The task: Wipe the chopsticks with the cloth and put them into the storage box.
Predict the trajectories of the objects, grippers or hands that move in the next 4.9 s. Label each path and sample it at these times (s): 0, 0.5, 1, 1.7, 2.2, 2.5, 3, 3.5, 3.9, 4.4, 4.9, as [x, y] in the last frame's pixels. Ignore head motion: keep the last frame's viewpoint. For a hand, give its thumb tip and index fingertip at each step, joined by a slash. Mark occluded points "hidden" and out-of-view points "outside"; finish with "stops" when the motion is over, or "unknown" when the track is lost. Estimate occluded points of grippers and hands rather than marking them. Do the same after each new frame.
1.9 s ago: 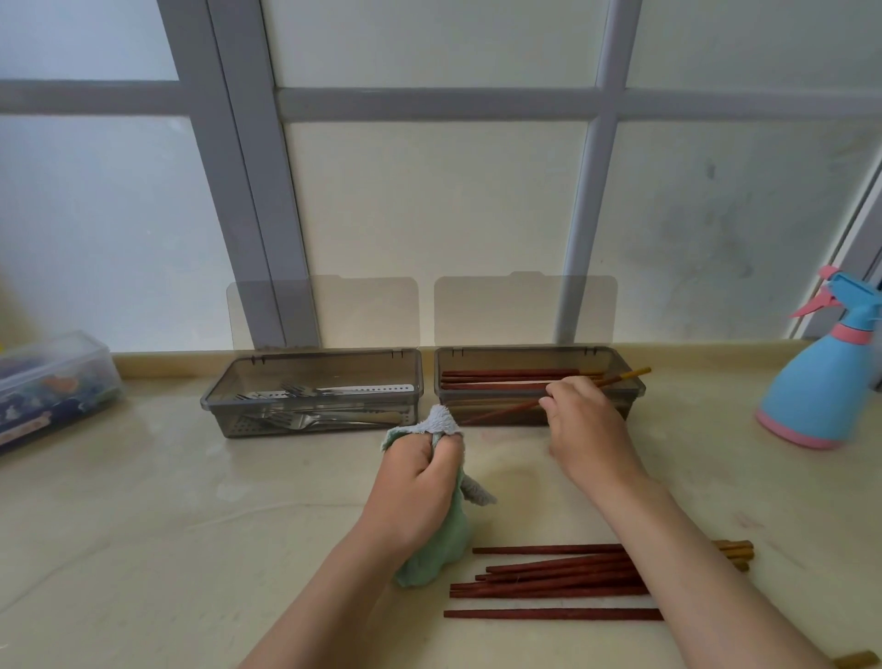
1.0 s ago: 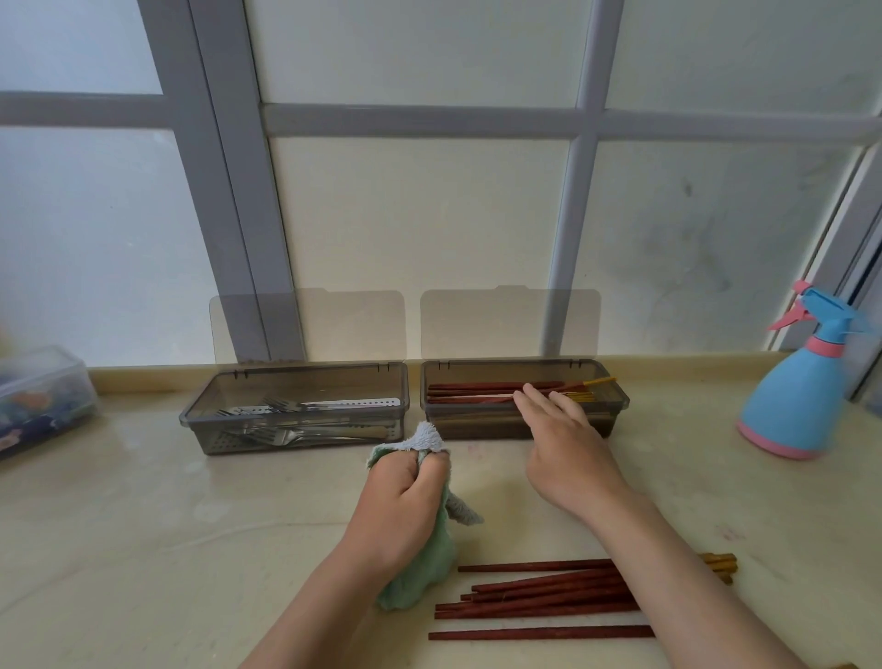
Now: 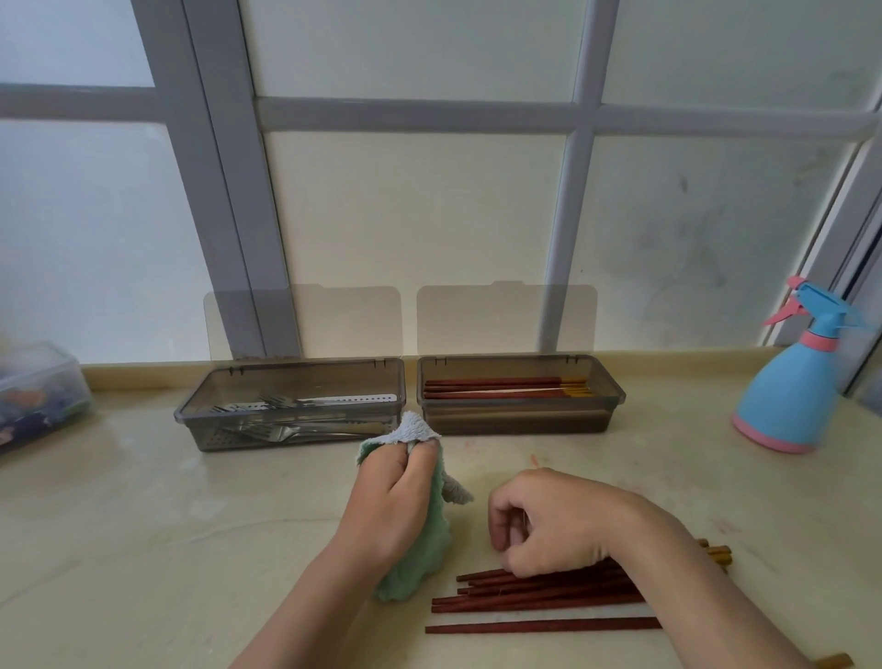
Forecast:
green and grey cloth: [427, 516] [428, 515] [426, 516] [397, 486] [414, 503] [421, 498] [425, 531] [439, 566] [438, 558] [432, 562] [435, 565]
red chopstick with gold end: [590, 554] [590, 550] [477, 467] [451, 479] [431, 473] [418, 457] [420, 421] [486, 444] [625, 358] [535, 385] [514, 394]
left hand: [426, 437]/[418, 485] [429, 440]/[427, 496] [426, 438]/[422, 482] [368, 410]/[395, 442] [390, 418]/[421, 460] [392, 414]/[427, 457] [449, 442]/[449, 493] [490, 509]/[451, 544] [473, 495]/[438, 526] stops
right hand: [512, 558]/[496, 551] [499, 555]/[496, 552] [491, 463]/[485, 470] [459, 484]/[455, 512] [450, 487]/[449, 514] [456, 491]/[455, 512] [468, 451]/[466, 480] [494, 424]/[487, 428] [588, 369]/[581, 366] [544, 386]/[538, 382] [531, 402]/[535, 394]

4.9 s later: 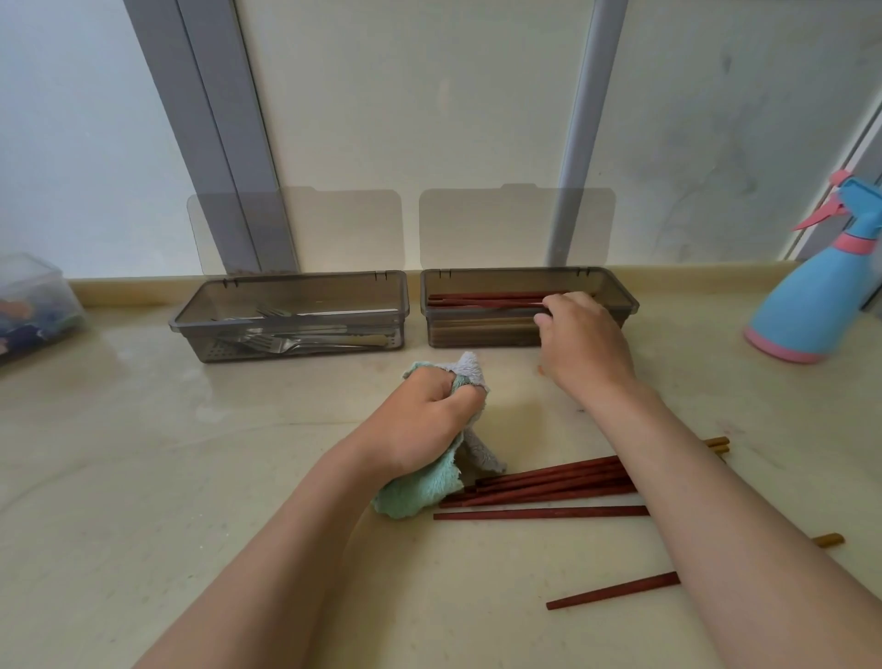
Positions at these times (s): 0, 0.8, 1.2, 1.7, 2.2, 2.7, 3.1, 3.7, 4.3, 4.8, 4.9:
green and grey cloth: [444, 458] [438, 437] [429, 409] [432, 403] [448, 406] [451, 406] [425, 399] [461, 451] stops
red chopstick with gold end: hidden [591, 465] [512, 382] [489, 367] [456, 369] [435, 347] [373, 328] [483, 343] [644, 241] [564, 274] [558, 286]
left hand: [479, 394]/[444, 416] [456, 362]/[429, 399] [426, 340]/[443, 387] [414, 329]/[429, 377] [415, 323]/[434, 384] [423, 328]/[440, 384] [394, 318]/[425, 365] [496, 389]/[468, 428] [477, 376]/[445, 417] stops
right hand: [542, 309]/[545, 303] [512, 467]/[500, 469] [514, 375]/[499, 382] [487, 365]/[479, 366] [460, 375]/[465, 405] [460, 380]/[469, 412] [459, 390]/[466, 415] [482, 341]/[473, 361] [614, 268]/[605, 268] [572, 281]/[567, 281] [568, 288]/[565, 293]

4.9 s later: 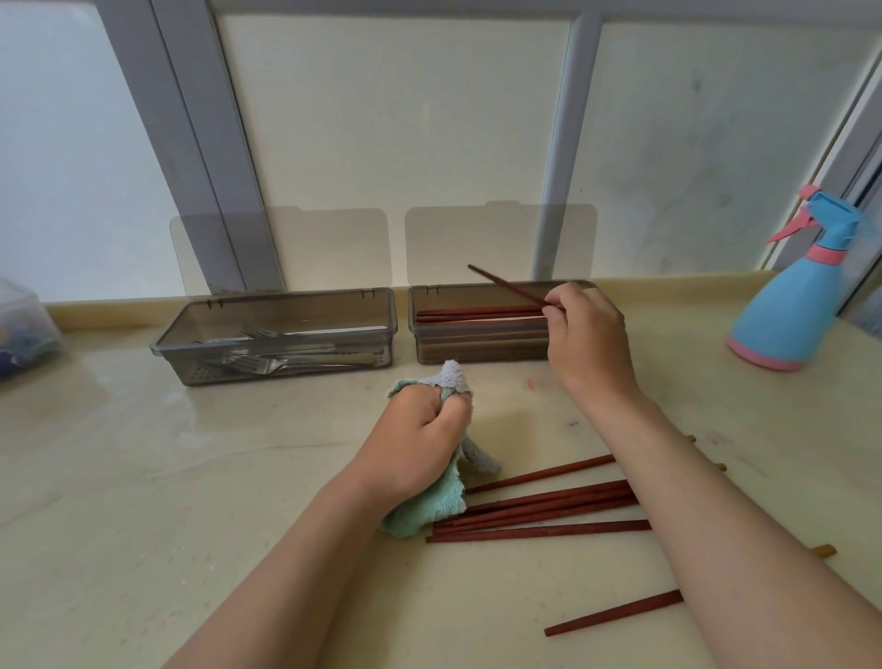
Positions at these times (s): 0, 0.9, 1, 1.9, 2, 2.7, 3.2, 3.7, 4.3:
green and grey cloth: [446, 469] [448, 472] [449, 471] [428, 441] [425, 436] [421, 429] [435, 422] [428, 426] [389, 409]
red chopstick with gold end: [543, 302] [531, 321] [526, 321] hidden hidden hidden hidden hidden hidden
red chopstick with gold end: [579, 465] [579, 465] [579, 465] [579, 465] [580, 469] [534, 415] [485, 380] [449, 398] [436, 386]
left hand: [463, 395]/[434, 436] [466, 397]/[433, 441] [466, 397]/[434, 442] [428, 363]/[434, 417] [422, 357]/[436, 413] [410, 355]/[442, 400] [415, 353]/[440, 395] [396, 344]/[424, 399] [347, 329]/[399, 351]
right hand: [552, 304]/[550, 308] [545, 333]/[540, 318] [544, 338]/[538, 297] [540, 446]/[529, 448] [552, 463]/[539, 462] [536, 404]/[531, 415] [490, 377]/[485, 389] [456, 398]/[457, 405] [460, 388]/[453, 392]

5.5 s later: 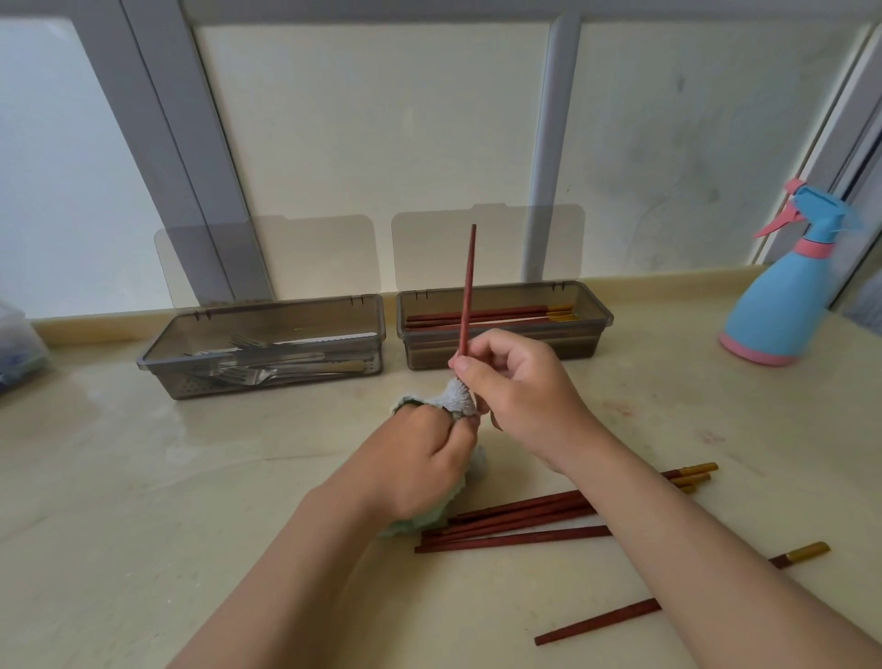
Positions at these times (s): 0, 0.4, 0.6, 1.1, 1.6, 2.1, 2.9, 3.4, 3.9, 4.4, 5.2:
green and grey cloth: [455, 472] [463, 466] [461, 464] [455, 465] [451, 462] [418, 444] [397, 431] [416, 432] [422, 431] [427, 437] [434, 474]
red chopstick with gold end: [462, 355] [535, 318] [628, 258] [511, 323] [494, 321] hidden hidden hidden hidden hidden hidden
red chopstick with gold end: hidden hidden hidden hidden hidden [564, 499] [514, 395] [449, 403] [413, 387] [368, 339] [626, 252]
left hand: [470, 413]/[451, 472] [484, 426]/[457, 464] [471, 421]/[440, 463] [470, 423]/[441, 464] [461, 408]/[434, 458] [413, 371]/[418, 430] [375, 357]/[420, 391] [389, 345]/[425, 385] [393, 349]/[421, 400] [418, 359]/[434, 408] [458, 400]/[426, 447]
right hand: [460, 357]/[458, 372] [541, 312]/[535, 315] [590, 276]/[585, 278] [529, 332]/[530, 328] [538, 343]/[526, 325] [539, 491]/[529, 488] [514, 390]/[512, 407] [454, 401]/[449, 399] [449, 407]/[443, 416] [448, 410]/[452, 427] [599, 271]/[588, 270]

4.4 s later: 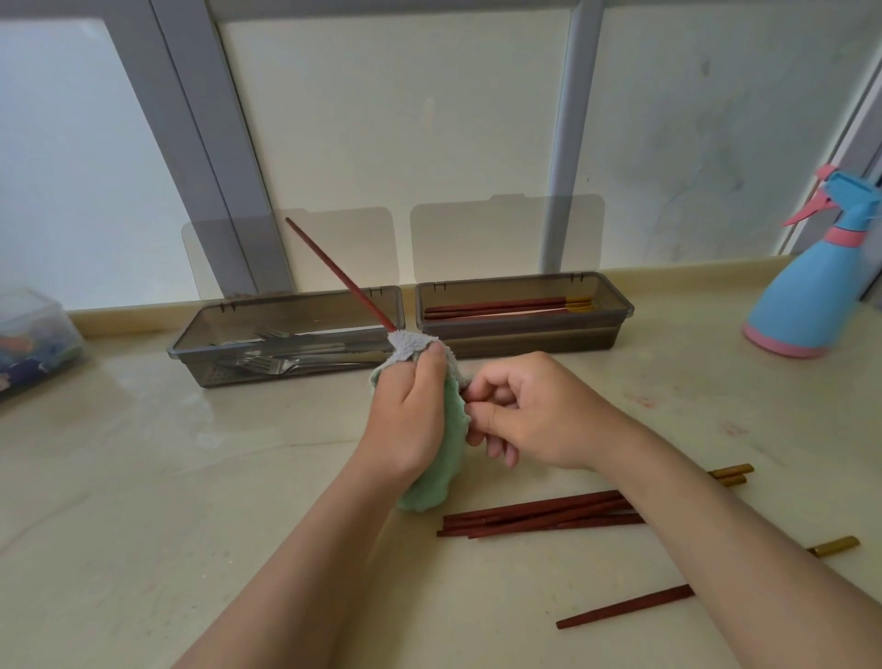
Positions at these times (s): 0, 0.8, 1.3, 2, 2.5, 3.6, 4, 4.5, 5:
green and grey cloth: [446, 423] [454, 460] [455, 461] [443, 440] [431, 431] [432, 416] [433, 413] [379, 401] [438, 421]
red chopstick with gold end: [390, 327] [647, 240] [544, 300] [511, 305] hidden hidden hidden hidden hidden
red chopstick with gold end: hidden hidden hidden [591, 491] [596, 490] [465, 382] [465, 372] [480, 379] [443, 385]
left hand: [438, 348]/[454, 395] [477, 388]/[446, 434] [476, 388]/[442, 434] [446, 365]/[437, 413] [428, 356]/[414, 405] [399, 327]/[445, 368] [411, 340]/[448, 370] [332, 330]/[359, 340] [397, 342]/[428, 376]
right hand: [467, 398]/[472, 414] [620, 259]/[608, 258] [556, 296]/[564, 302] [533, 423]/[532, 423] [526, 491]/[513, 494] [469, 380]/[473, 385] [470, 376]/[474, 382] [495, 376]/[485, 389] [467, 397]/[473, 424]

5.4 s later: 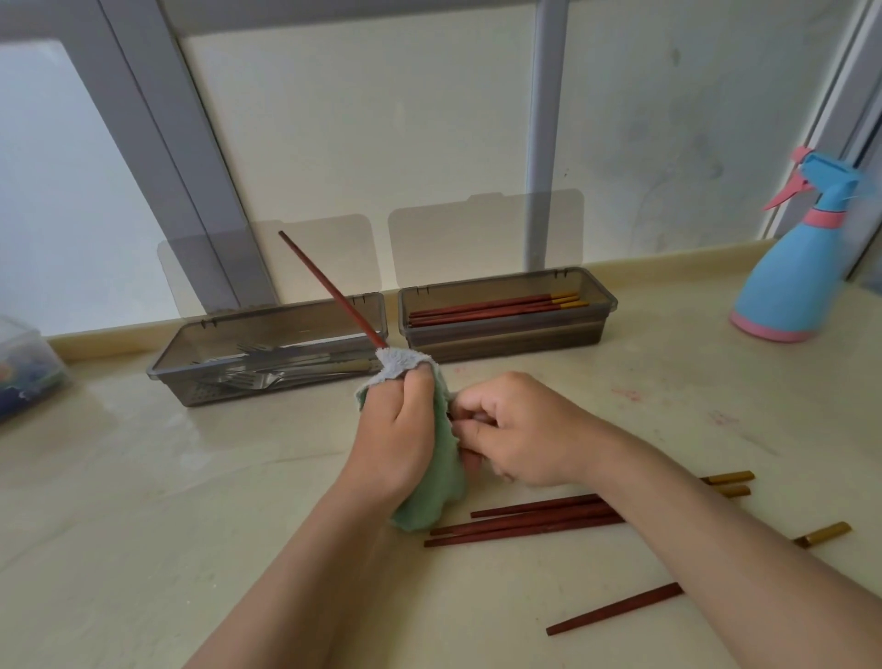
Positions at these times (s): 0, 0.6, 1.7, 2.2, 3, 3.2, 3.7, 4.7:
green and grey cloth: [438, 441] [467, 480] [451, 474] [430, 456] [406, 430] [424, 431] [375, 410] [438, 443]
red chopstick with gold end: [379, 343] [521, 340] [514, 311] hidden hidden hidden hidden hidden
red chopstick with gold end: [611, 497] [611, 497] [611, 497] [611, 497] [492, 406] [470, 381] [459, 393] [419, 368]
left hand: [417, 366]/[429, 410] [491, 419]/[447, 460] [464, 413]/[422, 454] [439, 389]/[414, 439] [391, 363]/[438, 400] [410, 366]/[443, 406] [317, 345]/[340, 368] [437, 372]/[443, 423]
right hand: [449, 426]/[458, 455] [530, 315]/[523, 326] [521, 308]/[534, 313] [520, 436]/[517, 435] [494, 394]/[492, 404] [473, 375]/[469, 380] [467, 389]/[459, 405] [457, 356]/[454, 372]

